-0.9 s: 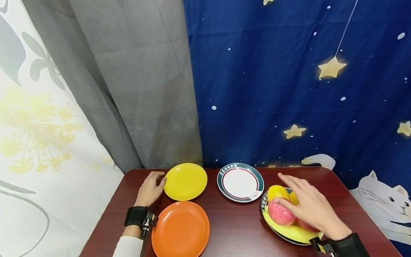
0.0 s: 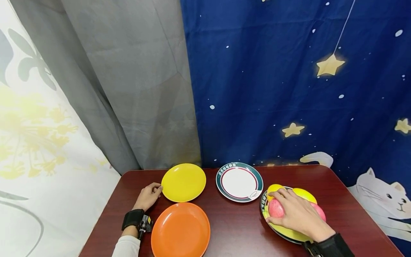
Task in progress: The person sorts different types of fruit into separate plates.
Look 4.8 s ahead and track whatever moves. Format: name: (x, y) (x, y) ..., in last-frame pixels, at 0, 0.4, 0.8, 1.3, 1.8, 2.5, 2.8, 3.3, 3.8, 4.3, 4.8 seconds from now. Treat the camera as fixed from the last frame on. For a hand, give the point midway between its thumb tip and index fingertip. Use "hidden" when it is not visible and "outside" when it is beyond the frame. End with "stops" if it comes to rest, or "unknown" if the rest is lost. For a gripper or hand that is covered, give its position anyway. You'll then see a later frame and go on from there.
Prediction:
red apple: (281, 211) (280, 205) (253, 173) (187, 170) (176, 186) stops
red apple: (313, 216) (313, 216) (313, 216) (313, 216) (313, 216) (313, 216) (313, 216) (313, 216) (313, 216) (306, 213) (281, 186)
right hand: (271, 208) (271, 203) (245, 173) (183, 172) (172, 188) (172, 178) (196, 167) (274, 183) (290, 204) (297, 211) (272, 184)

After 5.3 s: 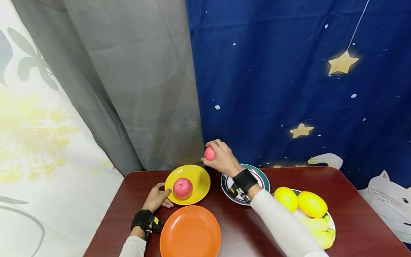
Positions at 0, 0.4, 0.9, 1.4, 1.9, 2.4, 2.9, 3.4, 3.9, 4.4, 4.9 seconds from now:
red apple: (212, 153) (198, 172) (199, 177) stops
yellow lemon: (286, 199) (286, 199) (286, 199) (286, 199) (286, 199) (286, 199) (284, 199) (275, 187) (205, 209) (184, 246) (186, 242)
left hand: (172, 187) (173, 187) (173, 187) (171, 187) (171, 200) (175, 217) (179, 220) stops
right hand: (207, 154) (193, 172) (193, 180) (199, 175) (249, 170) (273, 192) (275, 199) (270, 189) (198, 208) (176, 247) (180, 244)

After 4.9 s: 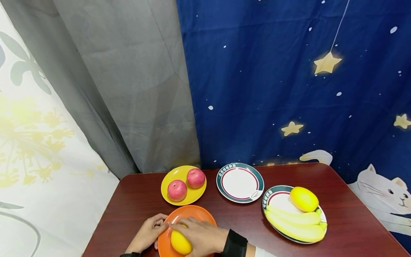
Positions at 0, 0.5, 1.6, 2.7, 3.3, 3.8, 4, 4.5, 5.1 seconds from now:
yellow lemon: (304, 199) (304, 199) (302, 198) (203, 211) (195, 224) (196, 219) stops
left hand: (174, 221) (174, 222) (174, 222) (174, 221) (174, 221) (168, 219) (162, 204) (212, 158) (228, 171)
right hand: (177, 243) (226, 194) (292, 198) (197, 212) (188, 229) (197, 220) (220, 208) (280, 216) (287, 227)

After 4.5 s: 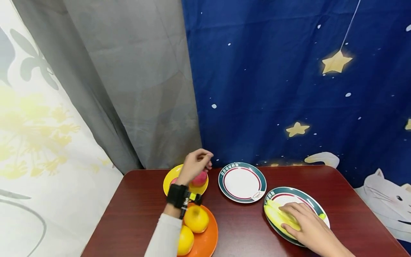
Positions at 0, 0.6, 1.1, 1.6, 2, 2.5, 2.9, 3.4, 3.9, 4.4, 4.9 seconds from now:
yellow banana: (290, 226) (292, 229) (291, 229) (288, 224) (259, 171) (236, 177) (237, 182) stops
yellow banana: (289, 213) (289, 213) (289, 213) (289, 213) (289, 213) (289, 213) (289, 213) (289, 213) (289, 213) (297, 216) (295, 208)
left hand: (214, 157) (230, 170) (228, 176) (225, 177) stops
right hand: (281, 218) (288, 229) (287, 229) (281, 219) (253, 169) (233, 175) (233, 180) (241, 175) (277, 191) (287, 215) (287, 206)

